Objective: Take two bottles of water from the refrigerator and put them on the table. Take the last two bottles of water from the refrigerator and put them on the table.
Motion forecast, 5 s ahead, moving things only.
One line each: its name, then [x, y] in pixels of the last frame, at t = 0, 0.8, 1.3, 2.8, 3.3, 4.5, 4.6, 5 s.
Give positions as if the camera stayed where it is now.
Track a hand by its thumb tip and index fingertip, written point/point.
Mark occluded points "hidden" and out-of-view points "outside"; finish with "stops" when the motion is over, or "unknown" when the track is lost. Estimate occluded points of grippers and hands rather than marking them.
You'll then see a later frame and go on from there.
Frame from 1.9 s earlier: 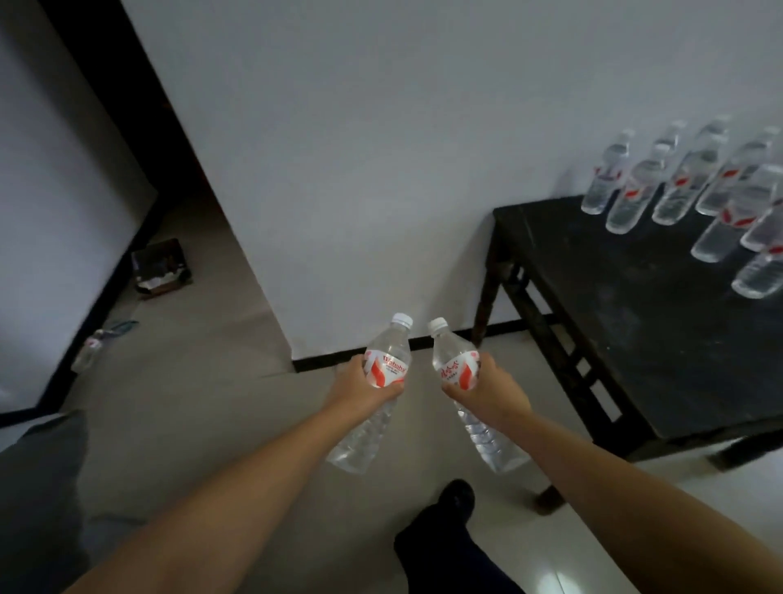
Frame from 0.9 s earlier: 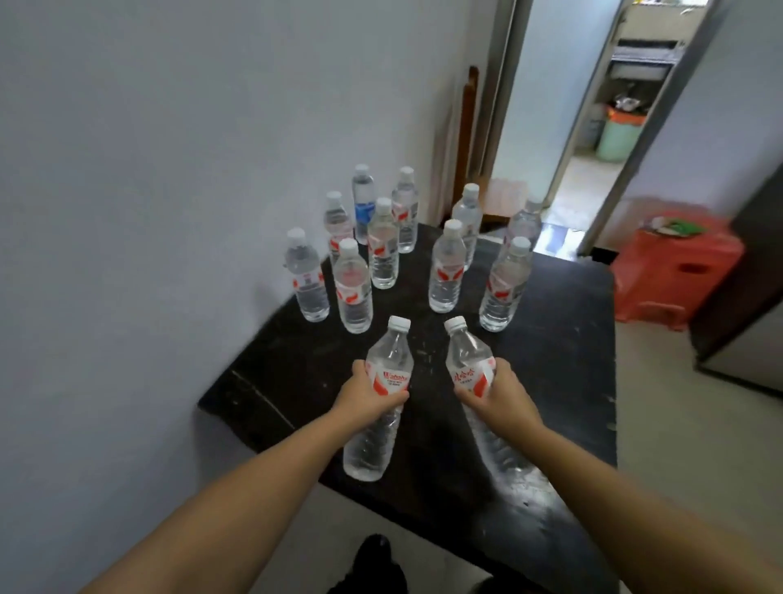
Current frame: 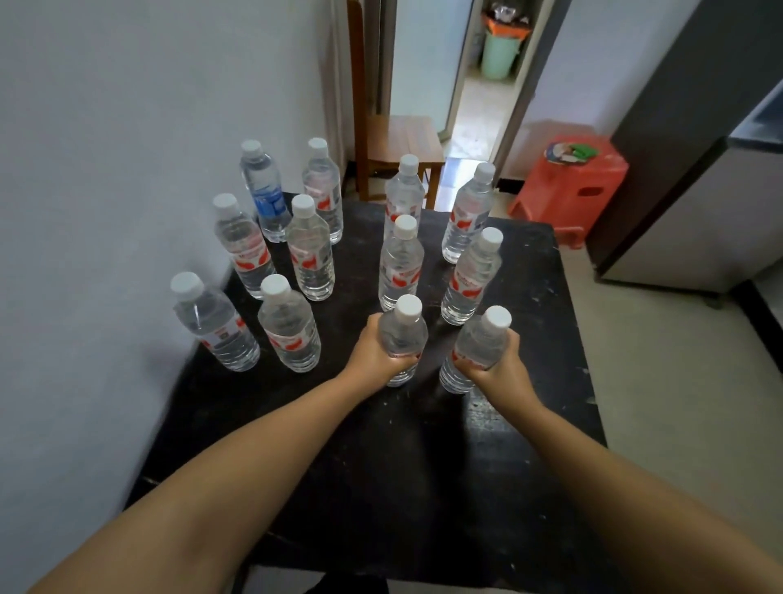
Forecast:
left hand: [414, 358]/[404, 332] [358, 469]/[335, 449] outside unknown
right hand: [455, 360]/[491, 328] [443, 436]/[443, 422] outside unknown

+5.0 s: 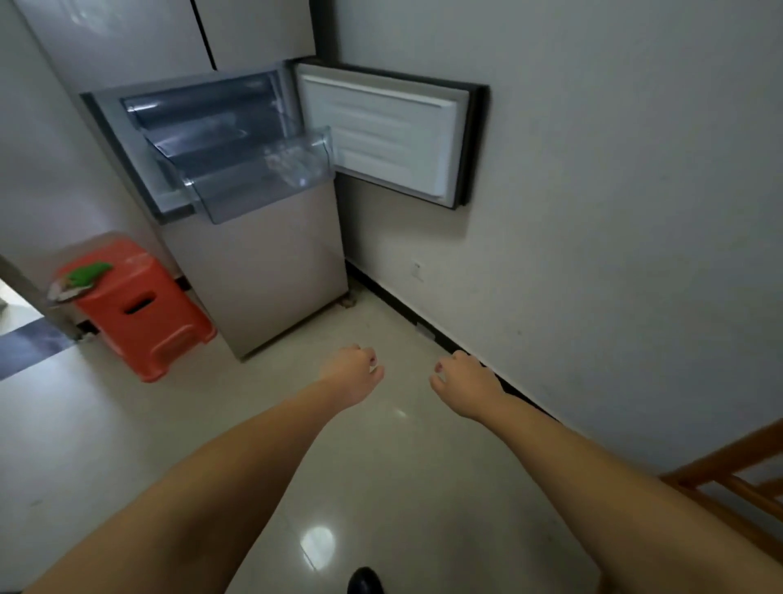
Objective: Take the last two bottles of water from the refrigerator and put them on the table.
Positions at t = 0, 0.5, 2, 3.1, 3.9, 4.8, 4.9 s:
clear water bottle with red and white label: [288, 165] [288, 165] [288, 165] [270, 166] [255, 137] [287, 125] [296, 127]
clear water bottle with red and white label: [308, 159] [308, 159] [308, 159] [294, 164] [276, 132] [324, 123] [335, 127]
left hand: [379, 363]/[370, 363] [358, 267]/[350, 276] [268, 142]/[266, 151] [284, 169]/[248, 161] [254, 124]/[262, 135] [293, 111]/[290, 118] [304, 114]/[300, 120]
right hand: [433, 371]/[440, 371] [402, 260]/[408, 265] [279, 121]/[279, 126] [286, 170]/[292, 147] [262, 120]/[263, 133] [312, 105]/[320, 107] [323, 110]/[331, 109]

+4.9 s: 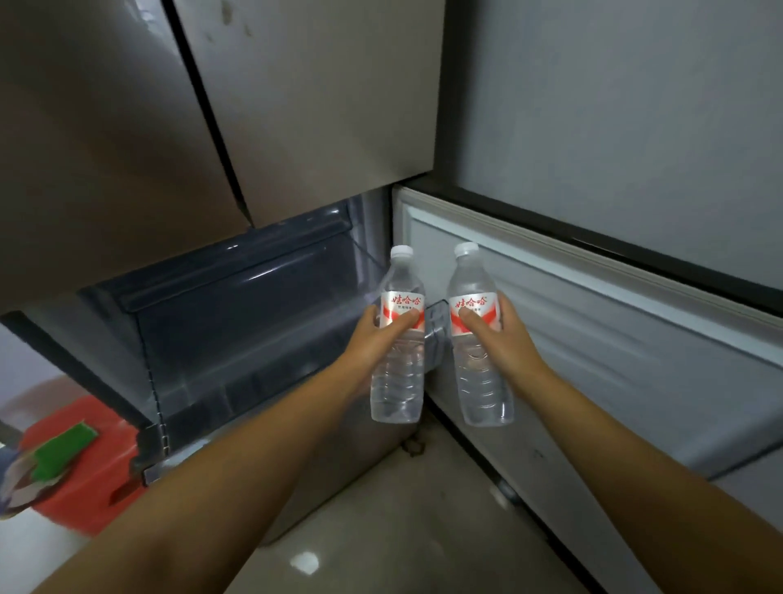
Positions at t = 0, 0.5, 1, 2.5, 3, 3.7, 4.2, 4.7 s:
clear water bottle with red and white label: [399, 338] [530, 445] outside hidden hidden hidden hidden hidden
clear water bottle with red and white label: [478, 337] [653, 483] outside hidden hidden hidden hidden hidden
left hand: [418, 313]/[404, 308] [575, 432]/[536, 415] outside unknown
right hand: [458, 309]/[470, 295] [631, 445]/[648, 423] outside unknown

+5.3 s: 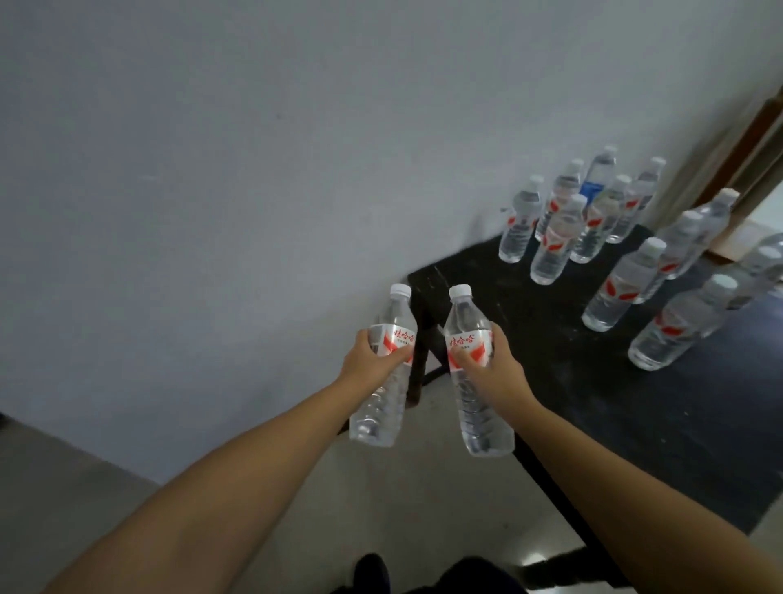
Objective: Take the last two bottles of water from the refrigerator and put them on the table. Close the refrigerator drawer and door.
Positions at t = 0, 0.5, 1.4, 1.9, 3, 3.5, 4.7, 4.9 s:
clear water bottle with red and white label: [385, 367] [427, 308] [483, 248] [483, 251] [483, 251] hidden hidden hidden
clear water bottle with red and white label: [476, 371] [499, 314] [525, 266] [521, 271] [521, 271] hidden hidden hidden
left hand: [411, 345]/[382, 330] [449, 293]/[429, 280] [494, 251]/[479, 234] [473, 254]/[452, 233] [253, 326]/[231, 324] outside unknown
right hand: [455, 347]/[483, 321] [483, 295]/[520, 277] [510, 265]/[542, 254] [504, 293]/[539, 284] [302, 302]/[299, 296] [172, 529]/[160, 532] unknown

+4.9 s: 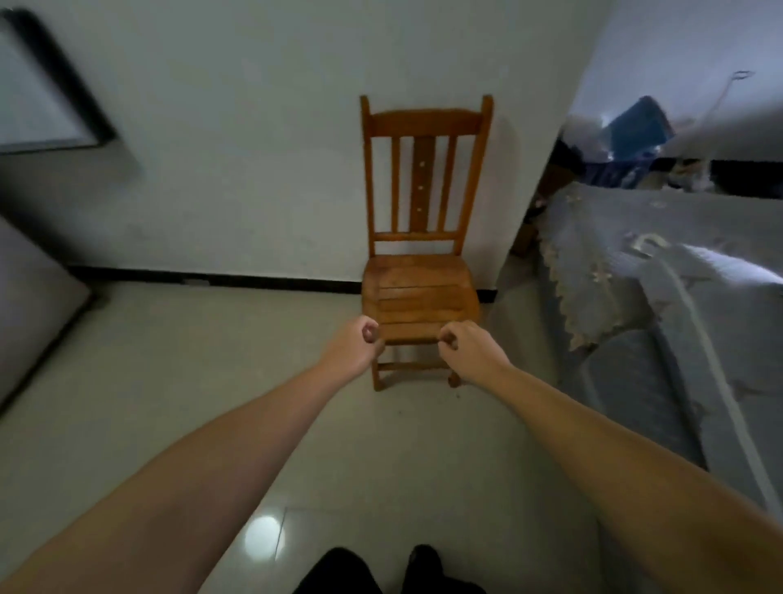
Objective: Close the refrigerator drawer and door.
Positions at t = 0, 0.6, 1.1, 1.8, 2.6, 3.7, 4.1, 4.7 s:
left hand: [384, 340]/[376, 329] [188, 316]/[182, 313] [56, 268]/[53, 269] outside outside outside outside outside
right hand: [440, 341]/[436, 339] [234, 290]/[237, 292] [108, 238]/[112, 240] [8, 178]/[13, 183] outside outside outside outside

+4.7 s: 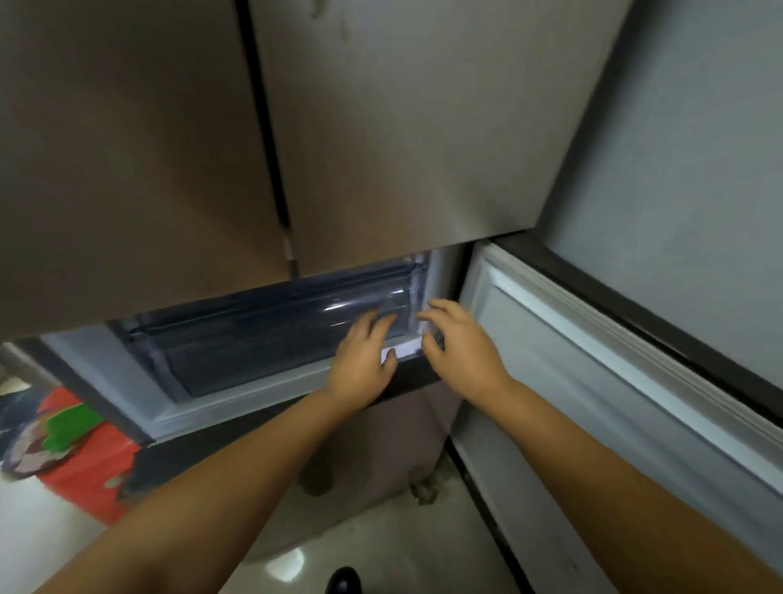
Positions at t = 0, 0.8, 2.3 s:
refrigerator door with white inner lining: [624, 392] [706, 569] [314, 362]
left hand: [395, 350]/[392, 312] [768, 427]/[732, 419] [172, 404]/[149, 335]
right hand: [422, 329]/[416, 312] outside [283, 376]/[258, 309]

